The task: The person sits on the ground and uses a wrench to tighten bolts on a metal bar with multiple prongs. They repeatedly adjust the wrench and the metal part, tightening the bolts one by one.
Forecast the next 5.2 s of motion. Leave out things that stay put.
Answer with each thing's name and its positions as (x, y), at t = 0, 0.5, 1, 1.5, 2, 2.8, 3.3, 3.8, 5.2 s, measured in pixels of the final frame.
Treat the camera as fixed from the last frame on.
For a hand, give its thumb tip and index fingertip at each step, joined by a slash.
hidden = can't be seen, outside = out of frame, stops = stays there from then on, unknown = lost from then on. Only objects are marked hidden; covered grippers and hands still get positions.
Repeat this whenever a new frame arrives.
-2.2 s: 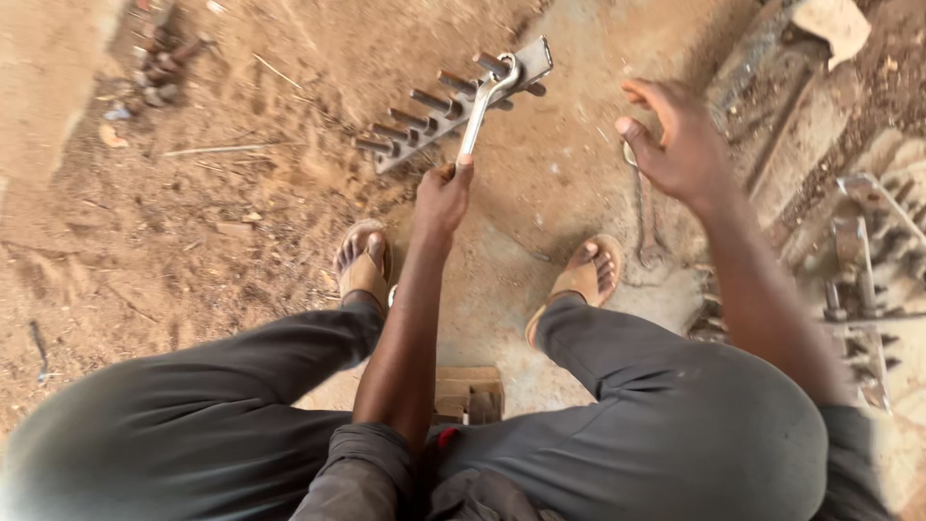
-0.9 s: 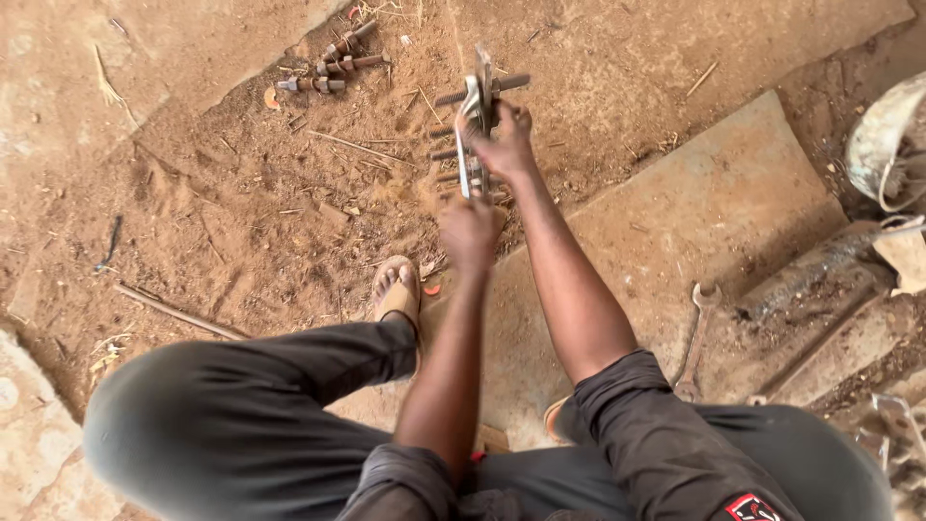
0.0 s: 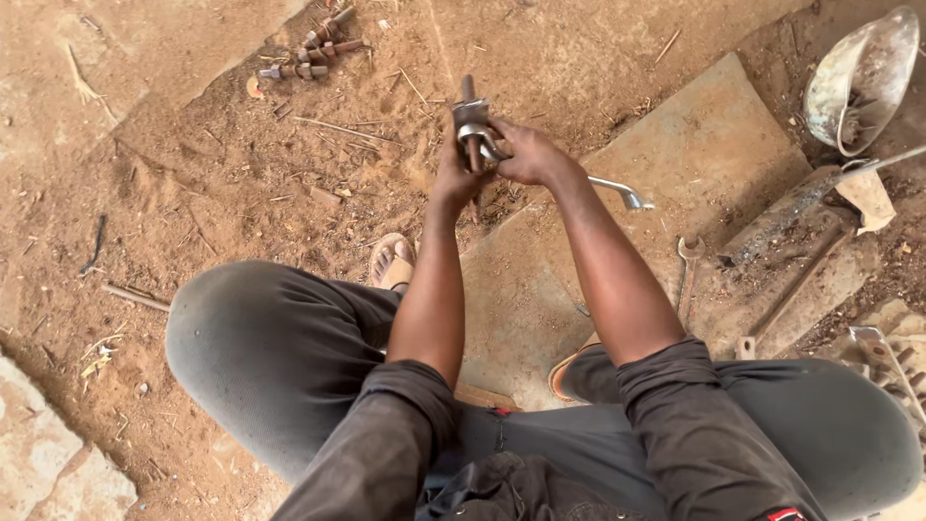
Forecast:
metal bar with bolt prongs: (472, 148) (471, 147) (474, 139) (482, 133) (477, 145) (510, 101) (514, 120) (500, 114) (533, 79)
silver offset ring wrench: (557, 171) (556, 128) (561, 129) (566, 127) (566, 130) (551, 227) (560, 245) (563, 201) (620, 80)
left hand: (505, 171)/(460, 115) (493, 154)/(456, 144) (494, 159)/(461, 139) (502, 144)/(479, 126) (487, 216)/(513, 219) (471, 119)/(415, 87) (510, 119)/(474, 95) (512, 107)/(491, 97) (559, 22)/(546, 37)
right hand: (504, 168)/(490, 112) (504, 157)/(485, 118) (495, 142)/(487, 94) (481, 171)/(506, 94) (492, 144)/(507, 104) (623, 129)/(602, 125) (589, 138)/(569, 150) (569, 87)/(549, 116) (709, 99)/(715, 86)

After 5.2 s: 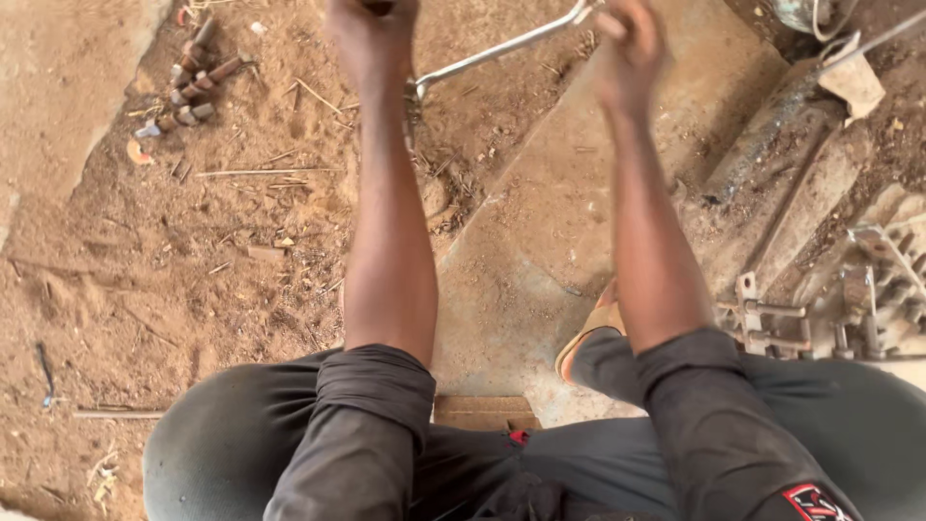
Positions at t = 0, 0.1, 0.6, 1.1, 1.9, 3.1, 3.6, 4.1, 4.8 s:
metal bar with bolt prongs: (396, 65) (399, 72) (400, 71) (383, 18) (403, 52) (390, 51) (393, 66) (419, 57) (427, 49)
silver offset ring wrench: (501, 49) (501, 49) (501, 49) (488, 44) (466, 51) (362, 77) stops
rusty open-end wrench: hidden hidden (659, 235) (615, 188) (489, 73) hidden outside (503, 48) (509, 20)
left hand: outside/(393, 7) outside (405, 4)/outside (413, 10)/outside (424, 23)/outside (407, 24)/outside (408, 45)/(404, 36) (445, 27)/(439, 34) (447, 40)/(436, 6)
right hand: (612, 27)/(615, 9) (673, 110)/(682, 105) (650, 235)/(664, 239) (598, 202)/(624, 182) (512, 122)/(531, 103) outside outside/(593, 2) (534, 104)/(536, 116) (539, 59)/(534, 73)

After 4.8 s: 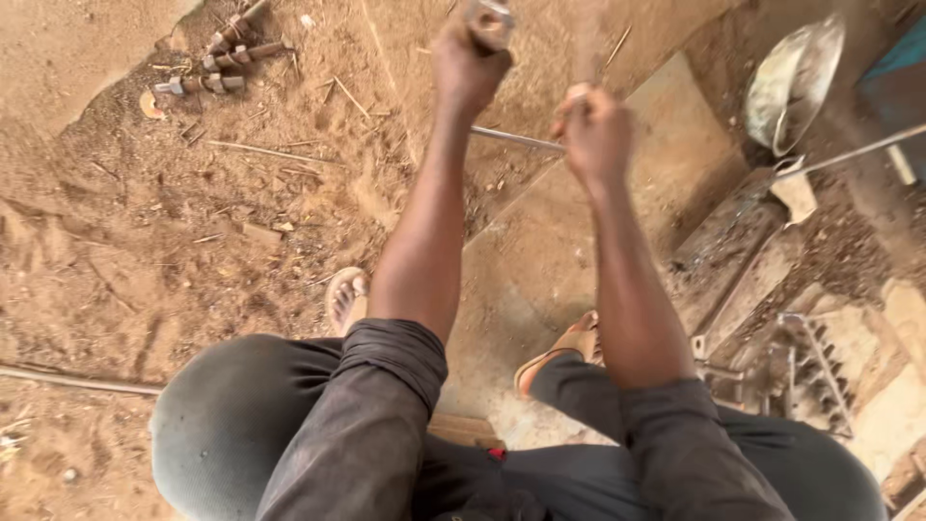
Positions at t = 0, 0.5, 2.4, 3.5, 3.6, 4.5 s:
metal bar with bolt prongs: (475, 61) (425, 71) (369, 101) (330, 94) (339, 100) (329, 114)
silver offset ring wrench: (535, 142) (535, 142) (516, 103) (505, 65) (512, 96) (513, 94)
rusty open-end wrench: (587, 58) (541, 137) (505, 138) (534, 91) (532, 100) (535, 126)
left hand: (495, 56)/(491, 22) (441, 32)/(436, 41) (330, 28)/(314, 16) (295, 52)/(284, 43) (316, 63)/(297, 50) (291, 79)/(279, 73)
right hand: (579, 91)/(570, 103) (569, 166)/(580, 164) (520, 167)/(529, 173) (545, 139)/(536, 106) (539, 164)/(535, 145) (530, 146)/(519, 131)

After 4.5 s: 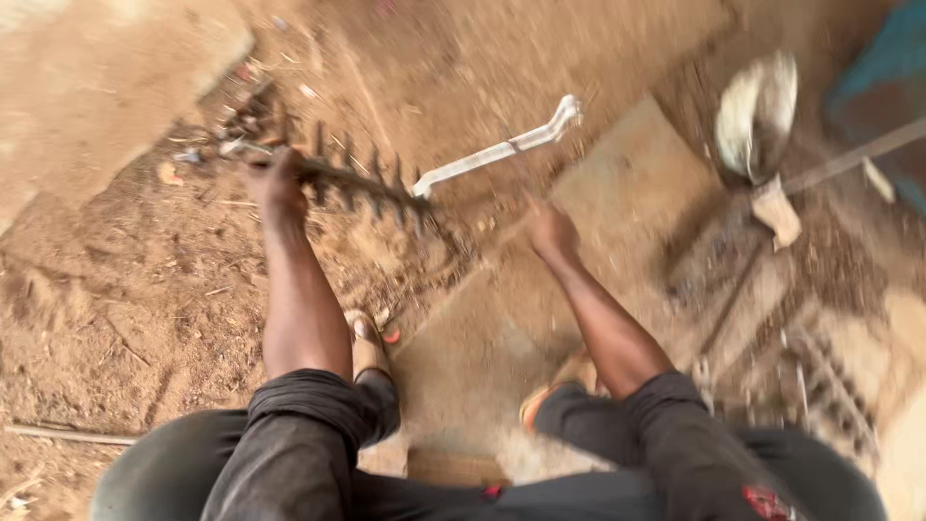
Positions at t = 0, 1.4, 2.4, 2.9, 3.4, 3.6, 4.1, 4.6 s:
metal bar with bolt prongs: (336, 177) (344, 203) (383, 198) (371, 221) (375, 237) (372, 227) (371, 213) (362, 213)
silver offset ring wrench: (498, 152) (539, 175) stops
rusty open-end wrench: (525, 177) hidden hidden (590, 200) (551, 187) (507, 184) (549, 176) (584, 161)
left hand: (302, 148)/(291, 143) (304, 186)/(301, 178) (335, 170)/(328, 178) (296, 181)/(291, 182) (305, 202)/(291, 209) (304, 205)/(304, 204) (305, 195)/(310, 204) (303, 191)/(307, 192)
right hand: (522, 195)/(510, 182) (445, 231)/(440, 215) (539, 231)/(533, 210) (535, 202)/(525, 190) (506, 201)/(504, 191) (493, 191)/(504, 210) (546, 203)/(550, 192) (537, 205)/(539, 197)

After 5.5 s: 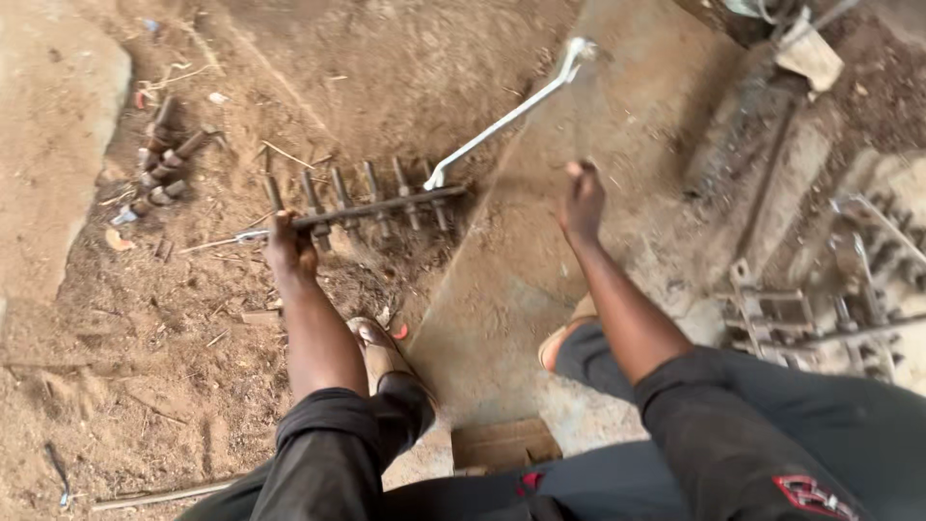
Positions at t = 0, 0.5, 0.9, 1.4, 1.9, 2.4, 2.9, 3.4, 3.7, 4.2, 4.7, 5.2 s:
metal bar with bolt prongs: (354, 213) (359, 207) (376, 213) (412, 204) (406, 178) (385, 179) (439, 257) (452, 187) (430, 182) (377, 185) (356, 156) (325, 177)
silver offset ring wrench: (509, 117) (505, 117) (457, 92) (449, 56) (137, 230) outside (326, 355) (492, 130) (433, 99) (483, 240) (649, 460) outside
rusty open-end wrench: (574, 142) (616, 195) stops
left hand: (274, 205)/(283, 209) (265, 204)/(287, 213) (292, 235)/(309, 236) (343, 249)/(337, 233) (370, 235)/(402, 242) (78, 222)/(131, 177) (224, 81)/(307, 104) outside/(479, 33) outside/(431, 19) (486, 62)/(501, 76) (572, 234)/(528, 190) (409, 245)/(407, 219)
right hand: (571, 164)/(569, 165) (448, 193)/(448, 214) (459, 176)/(447, 203) (479, 157)/(470, 173) (416, 154)/(413, 145) (378, 179)/(395, 156) (437, 285)/(436, 241) (408, 212)/(435, 221) (391, 220)/(414, 213) (388, 205)/(401, 212) (375, 175)/(376, 174) (352, 203)/(340, 182)

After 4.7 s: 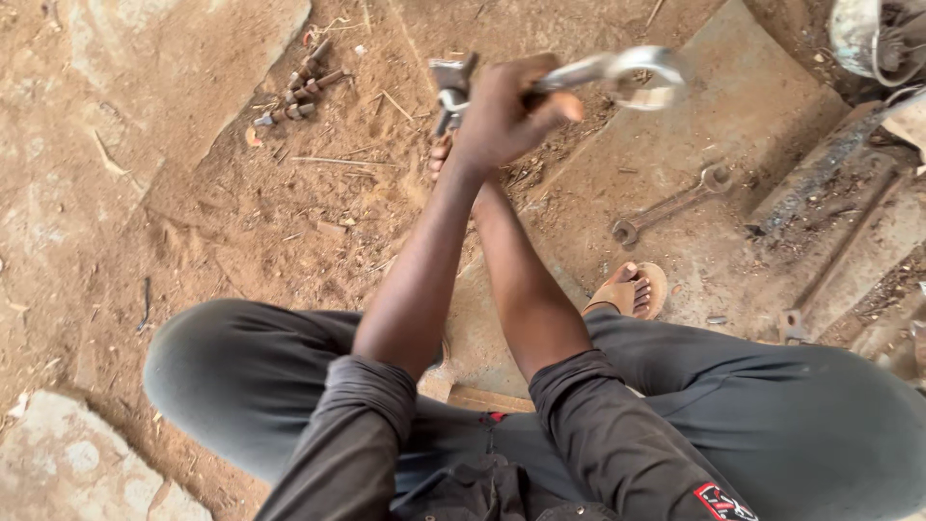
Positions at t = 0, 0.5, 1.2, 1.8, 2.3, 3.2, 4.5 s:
metal bar with bolt prongs: (451, 113) (425, 119) (573, 130) (588, 129) (606, 142) (606, 142) (609, 61)
silver offset ring wrench: (547, 81) (443, 59) (430, 33) (461, 34) (483, 55) (477, 92) (437, 65)
rusty open-end wrench: (671, 205) (671, 205) (671, 205) (671, 205) (697, 218) (620, 149) (418, 94)
left hand: (578, 110)/(561, 99) (467, 90)/(472, 99) (391, 57)/(415, 90) (414, 41)/(432, 69) (444, 49)/(461, 60) (611, 211)/(604, 187) (420, 132)/(417, 148)
right hand: (461, 125)/(462, 131) (439, 137)/(434, 128) (587, 153)/(598, 143) (598, 134)/(600, 121) (664, 229)/(679, 244) (606, 190)/(608, 186) (667, 47)/(665, 66)

